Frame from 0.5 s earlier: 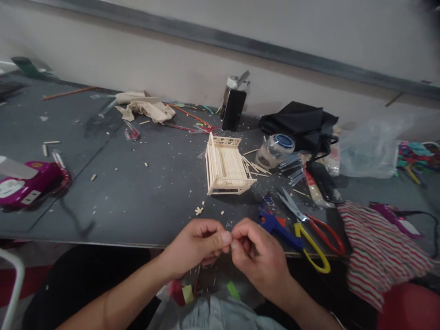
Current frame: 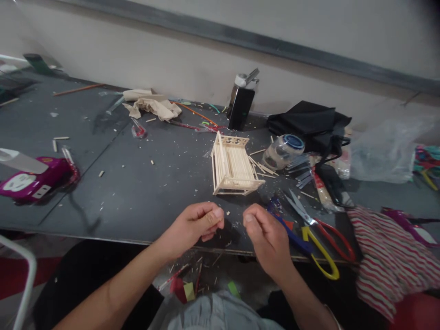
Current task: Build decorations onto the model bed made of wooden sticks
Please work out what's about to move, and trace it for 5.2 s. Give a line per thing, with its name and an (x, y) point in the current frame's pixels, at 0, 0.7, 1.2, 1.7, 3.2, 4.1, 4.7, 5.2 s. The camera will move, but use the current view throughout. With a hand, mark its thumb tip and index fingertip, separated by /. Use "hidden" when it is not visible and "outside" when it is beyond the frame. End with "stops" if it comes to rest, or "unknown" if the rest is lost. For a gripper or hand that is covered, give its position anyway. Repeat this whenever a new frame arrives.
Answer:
blue hot glue gun: (283, 225) (283, 225) (283, 225) (283, 225) (277, 223) (290, 236) (287, 239) (288, 240)
small wooden flower ornament: (204, 211) (204, 211) (204, 211) (204, 211) (213, 211) (224, 216) (224, 219) (224, 220)
left hand: (222, 211)/(219, 228) (193, 201)/(202, 201) (214, 211)/(219, 205) (183, 182)/(189, 173) (215, 211)/(214, 209) (225, 217)/(224, 217) (225, 220)/(226, 219) (226, 221)/(225, 219)
right hand: (245, 216)/(245, 228) (287, 234)/(282, 213) (225, 234)/(223, 215) (244, 216)/(239, 214) (282, 224)/(276, 206) (284, 236)/(281, 206) (282, 241)/(280, 212) (283, 243)/(280, 213)

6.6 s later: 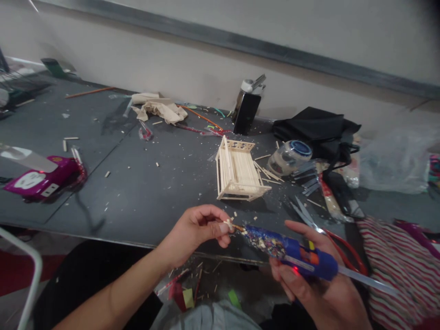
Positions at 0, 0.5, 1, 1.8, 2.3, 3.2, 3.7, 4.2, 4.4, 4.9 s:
blue hot glue gun: hidden hidden (297, 257) (282, 233) (294, 239) stops
small wooden flower ornament: hidden (229, 226) (228, 226) (214, 204) (217, 212) (225, 223) (226, 224) (226, 224) (226, 223) (222, 217)

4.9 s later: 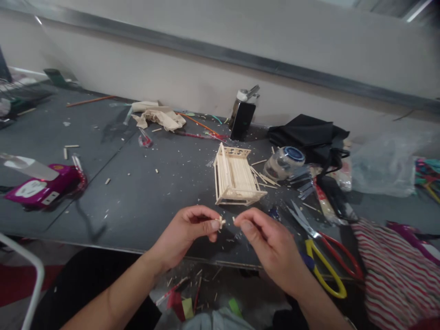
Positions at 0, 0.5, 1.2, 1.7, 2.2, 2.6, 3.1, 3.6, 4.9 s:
blue hot glue gun: (296, 244) (296, 244) (279, 237) (293, 238) (293, 247) (290, 246) (287, 246) (316, 267) (290, 246)
small wooden flower ornament: (221, 222) (219, 217) (217, 214) (219, 216) (222, 221) (223, 222) (223, 223) (220, 219) (221, 220)
left hand: (222, 226)/(222, 223) (220, 220)/(218, 218) (217, 216)/(217, 210) (218, 217)/(217, 216) (223, 222)/(221, 221) (224, 224)/(221, 221) (224, 225)/(222, 222) (220, 220)/(218, 219) (223, 221)/(220, 220)
right hand: (243, 221)/(238, 230) (246, 230)/(242, 232) (287, 242)/(280, 217) (295, 249)/(294, 227) (296, 255)/(271, 269) (293, 257)/(274, 279) (293, 255)/(275, 282) (294, 283)/(297, 246) (274, 236)/(269, 226)

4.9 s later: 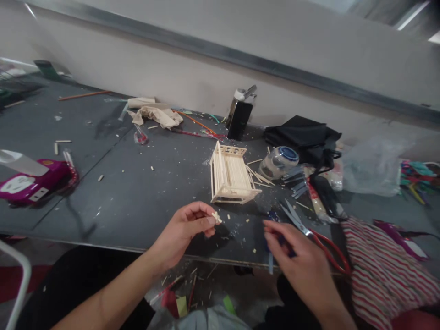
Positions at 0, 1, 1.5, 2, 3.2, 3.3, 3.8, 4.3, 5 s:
small wooden flower ornament: (217, 217) (220, 224) (221, 226) (222, 227) (222, 227) (222, 228) (218, 218) (220, 221) (223, 224)
tiny wooden stick piece: (229, 216) (226, 228) (225, 229) (225, 230) (224, 230) (225, 230) hidden hidden hidden
left hand: (218, 218)/(215, 217) (220, 223)/(222, 223) (220, 225)/(222, 225) (220, 226)/(222, 225) (222, 227)/(222, 226) (221, 227)/(223, 226) (218, 218)/(217, 217) (219, 223)/(219, 221) (223, 226)/(221, 226)
right hand: (269, 233)/(264, 224) (232, 228)/(230, 236) (230, 228)/(229, 238) (230, 227)/(229, 237) (229, 228)/(230, 238) (229, 229)/(230, 238) (235, 225)/(231, 226) (231, 225)/(224, 218) (233, 227)/(224, 222)

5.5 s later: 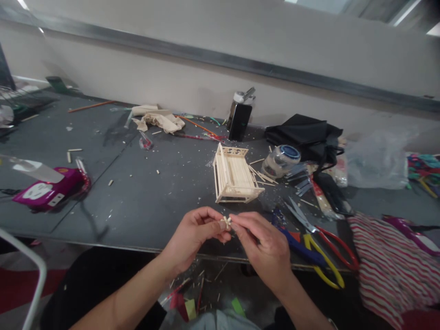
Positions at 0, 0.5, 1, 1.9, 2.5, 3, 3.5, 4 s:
small wooden flower ornament: (227, 222) (225, 215) (234, 218) (230, 216) (233, 226) (235, 226) (238, 230) (237, 231)
left hand: (228, 223)/(225, 224) (225, 218)/(224, 218) (231, 223)/(232, 223) (231, 220)/(229, 222) (236, 228)/(232, 233) (237, 229)/(234, 231) (239, 232)/(236, 231) (237, 228)/(235, 235)
right hand: (237, 224)/(227, 221) (240, 224)/(234, 217) (241, 218)/(236, 222) (233, 219)/(229, 227) (236, 228)/(233, 237) (240, 233)/(236, 231) (241, 234)/(238, 238) (239, 234)/(235, 239)

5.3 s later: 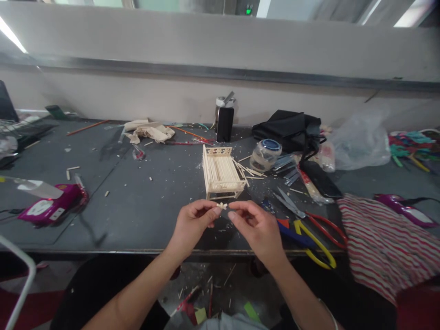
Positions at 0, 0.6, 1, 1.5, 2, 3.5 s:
small wooden flower ornament: (223, 206) (226, 218) (227, 216) (228, 219) stops
left hand: (223, 210)/(221, 209) (214, 193)/(211, 182) (219, 189)/(218, 181) (218, 190)/(217, 182) (218, 191)/(216, 180) (214, 191)/(211, 190)
right hand: (230, 213)/(229, 210) (233, 219)/(231, 225) (233, 217)/(231, 223) (234, 219)/(232, 224) (240, 195)/(236, 194) (216, 180)/(217, 186)

